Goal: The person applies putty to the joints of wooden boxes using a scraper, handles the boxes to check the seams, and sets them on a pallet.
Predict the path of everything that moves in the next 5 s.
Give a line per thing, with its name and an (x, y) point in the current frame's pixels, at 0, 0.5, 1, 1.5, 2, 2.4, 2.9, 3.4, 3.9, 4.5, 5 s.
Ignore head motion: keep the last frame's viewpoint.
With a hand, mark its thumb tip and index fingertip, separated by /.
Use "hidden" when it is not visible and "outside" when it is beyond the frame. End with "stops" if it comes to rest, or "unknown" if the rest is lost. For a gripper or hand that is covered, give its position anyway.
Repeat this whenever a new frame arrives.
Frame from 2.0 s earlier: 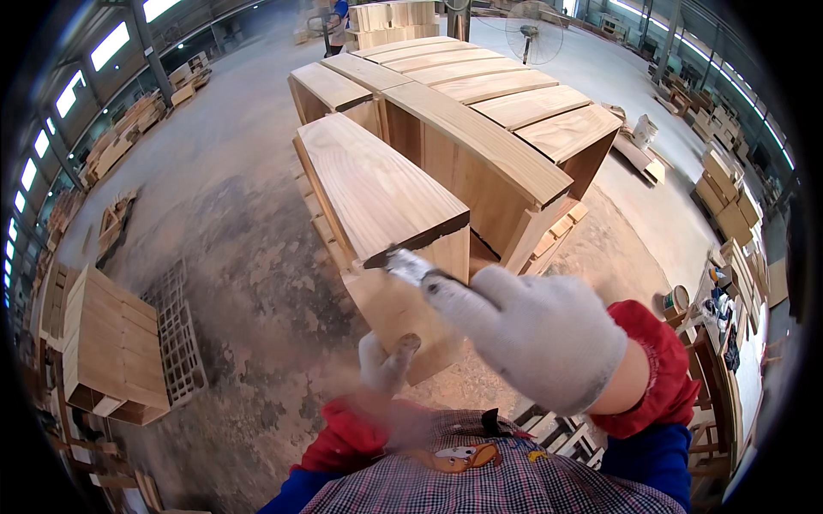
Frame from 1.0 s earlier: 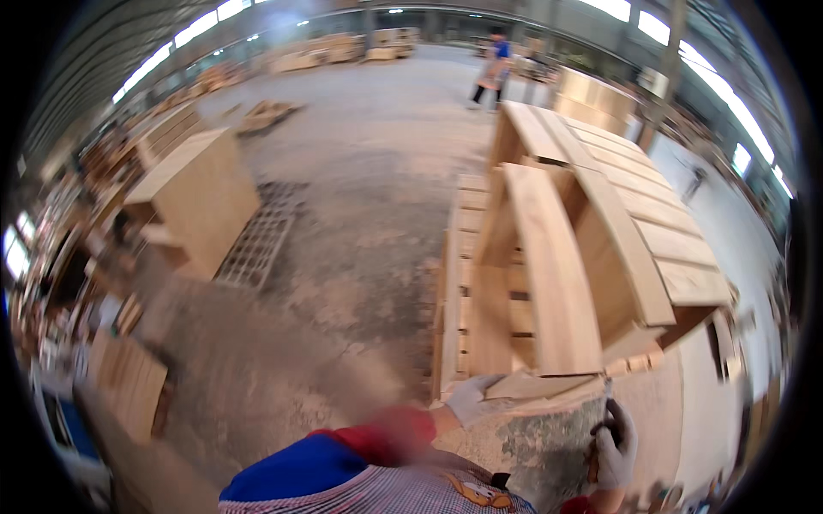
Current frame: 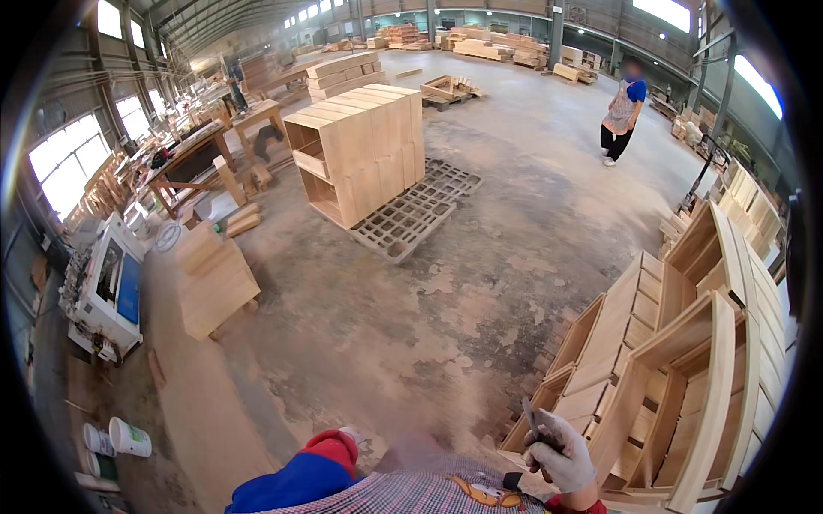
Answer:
metal putty scraper: (534, 427) (479, 348) (501, 251) (492, 189) (509, 173) (517, 171) (511, 168) (513, 171) (511, 173) (503, 172) (506, 189)
left hand: (368, 438)/(359, 435) (400, 406)/(398, 411) (392, 343)/(391, 348) (397, 324)/(392, 328) (431, 232)/(429, 236) (440, 262)/(436, 267) (425, 265)/(421, 267) (436, 259)/(432, 263) (435, 262)/(432, 268) (427, 263)/(423, 268) (428, 259)/(425, 264)
right hand: (535, 451)/(537, 415) (490, 371)/(482, 344) (511, 262)/(503, 248) (500, 197)/(495, 191) (510, 176)/(512, 175) (517, 174)/(518, 173) (514, 170)/(514, 169) (515, 173)/(515, 173) (513, 176)/(513, 175) (505, 175)/(504, 174) (507, 192)/(507, 190)

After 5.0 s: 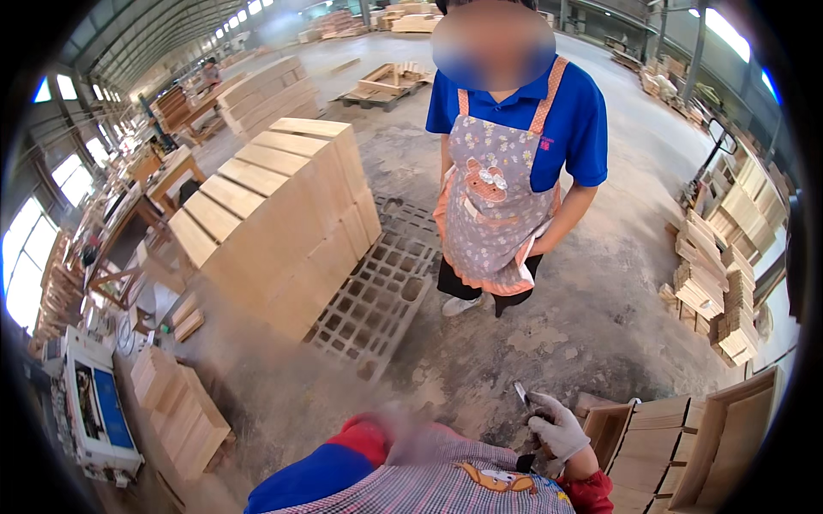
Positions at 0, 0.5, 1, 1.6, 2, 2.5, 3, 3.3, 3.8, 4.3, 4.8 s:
metal putty scraper: (529, 403) (523, 470) outside outside outside hidden hidden hidden hidden hidden hidden
left hand: (408, 411)/(406, 410) (399, 494)/(393, 487) (394, 506)/(390, 499) outside outside outside unknown
right hand: (532, 422)/(530, 399) (527, 481)/(519, 460) outside outside outside unknown

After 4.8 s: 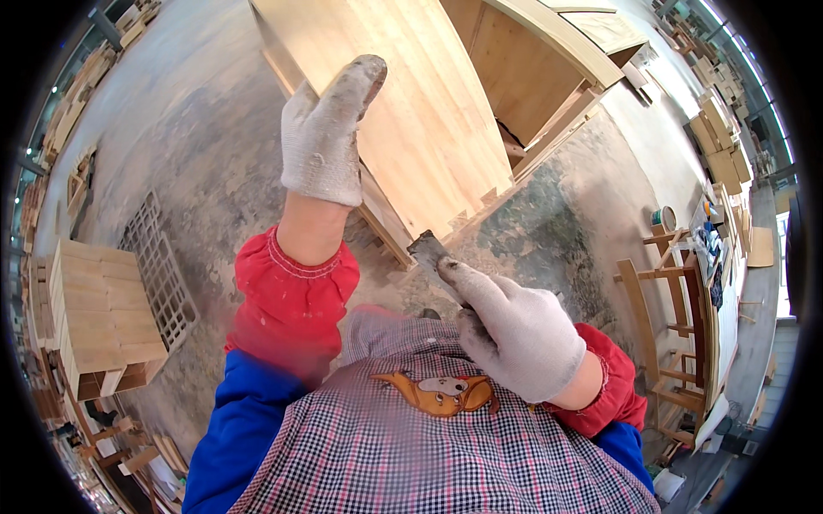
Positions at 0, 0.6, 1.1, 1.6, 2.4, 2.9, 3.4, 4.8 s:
open wooden drawer frame: (392, 113) (390, 110) (389, 112) (393, 112) (386, 110) (380, 104) (368, 95) (355, 84)
metal putty scraper: (441, 267) (456, 265) (479, 268) (490, 252) (480, 263) (489, 250) (501, 251) (525, 225)
left hand: (359, 68)/(366, 57) (362, 64)/(370, 57) (367, 66)/(373, 57) (376, 70)/(381, 61) (376, 66)/(381, 61) (375, 67)/(381, 62) (369, 66)/(373, 58) (365, 62)/(362, 55)
right hand: (472, 327)/(458, 271) (480, 317)/(468, 266) (508, 312)/(488, 261) (538, 285)/(505, 245) (505, 308)/(489, 253) (507, 290)/(493, 241) (518, 288)/(505, 242) (531, 258)/(525, 216)

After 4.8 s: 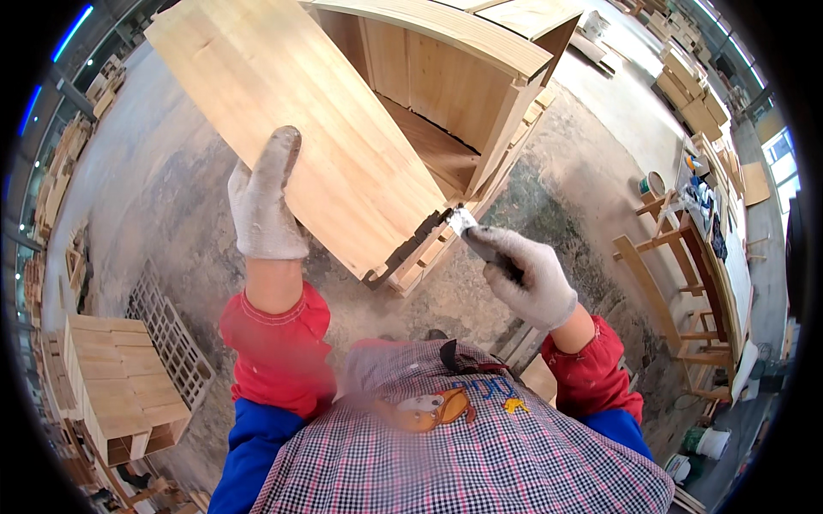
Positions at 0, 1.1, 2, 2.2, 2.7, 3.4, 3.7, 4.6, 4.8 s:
open wooden drawer frame: (309, 131) (307, 138) (309, 151) (305, 152) (303, 152) (213, 247) (213, 274) (311, 269) (323, 240)
metal putty scraper: (478, 239) (459, 255) (499, 195) (463, 252) (513, 217) (471, 224) (429, 237) (512, 261) (534, 277)
left hand: (280, 130)/(285, 117) (278, 126)/(286, 115) (282, 142)/(292, 126) (283, 137)/(292, 124) (288, 146)/(293, 132) (198, 314)/(197, 275) (165, 360)/(174, 329) (143, 279)/(154, 265) (153, 238)/(163, 227)
right hand: (492, 270)/(476, 231) (479, 290)/(462, 253) (540, 211)/(493, 200) (524, 262)/(479, 244) (550, 234)/(517, 206) (477, 233)/(458, 200) (424, 239)/(407, 211) (535, 206)/(531, 199) (561, 228)/(560, 226)

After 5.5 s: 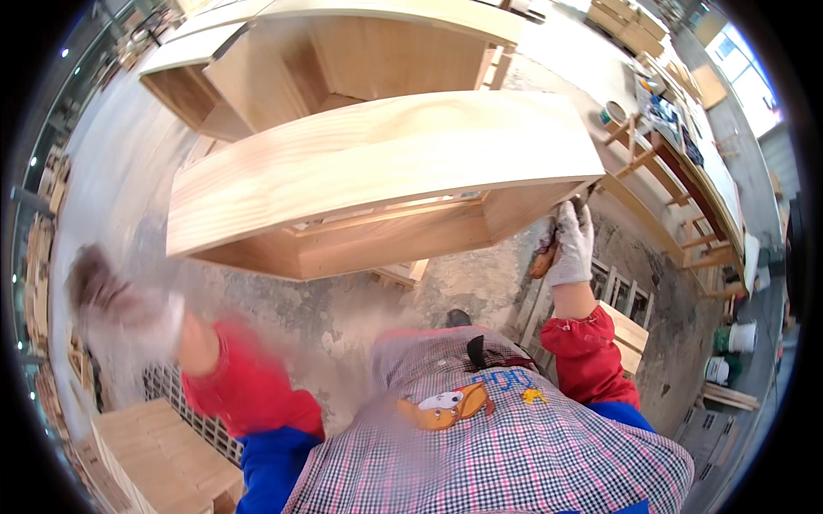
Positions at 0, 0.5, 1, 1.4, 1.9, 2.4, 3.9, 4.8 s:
open wooden drawer frame: (386, 193) (399, 167) (400, 145) (401, 149) (400, 145) (401, 147) (399, 155) (400, 156)
metal putty scraper: (553, 234) (555, 226) (565, 161) (563, 147) (559, 148) (564, 142) (489, 269) (490, 271)
left hand: (137, 263)/(121, 238) (293, 161)/(319, 106) (282, 113)/(313, 70) (287, 115)/(322, 70) (283, 116)/(323, 68) (288, 111)/(324, 68) (285, 105)/(312, 62) (283, 106)/(310, 64)
right hand: (562, 199)/(560, 199) (549, 215)/(545, 200) (568, 196)/(576, 155) (562, 183)/(570, 143) (565, 187)/(567, 147) (573, 185)/(573, 149) (486, 282)/(493, 261) (489, 280)/(495, 263)

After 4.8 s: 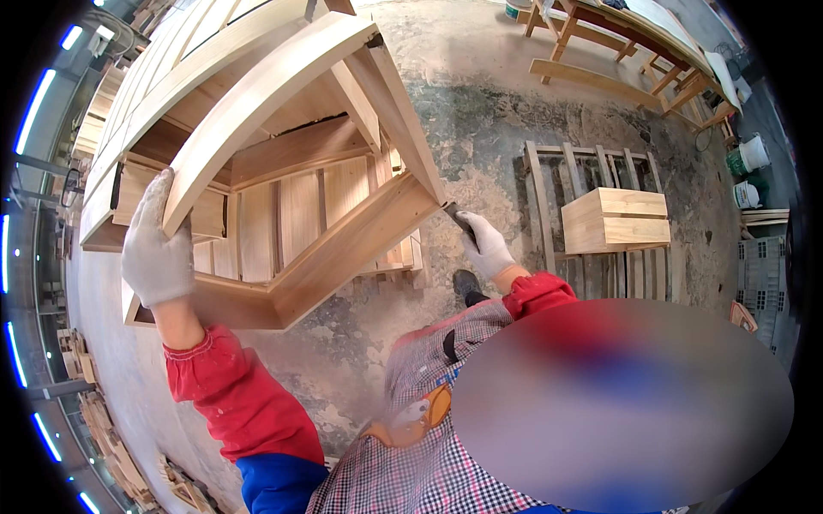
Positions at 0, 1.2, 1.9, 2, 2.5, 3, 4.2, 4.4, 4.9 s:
open wooden drawer frame: (289, 186) (222, 265) (233, 256) (231, 255) (224, 255) (224, 255) (224, 280) (224, 286) (221, 291)
metal putty scraper: (463, 225) (435, 254) (176, 326) (173, 322) (168, 313) (165, 323) (321, 333) stops
left hand: (169, 220)/(164, 173) (161, 263)/(174, 219) (173, 199)/(192, 167) (171, 199)/(192, 166) (170, 202)/(190, 166) (170, 203)/(190, 168) (151, 214)/(170, 181) (146, 220)/(161, 187) (145, 227)/(159, 191)
right hand: (467, 234)/(463, 215) (436, 266)/(433, 246) (197, 347)/(170, 321) (193, 342)/(167, 315) (191, 334)/(165, 310) (188, 344)/(159, 321) (325, 344)/(326, 334) (324, 337)/(326, 336) (320, 332)/(318, 331)

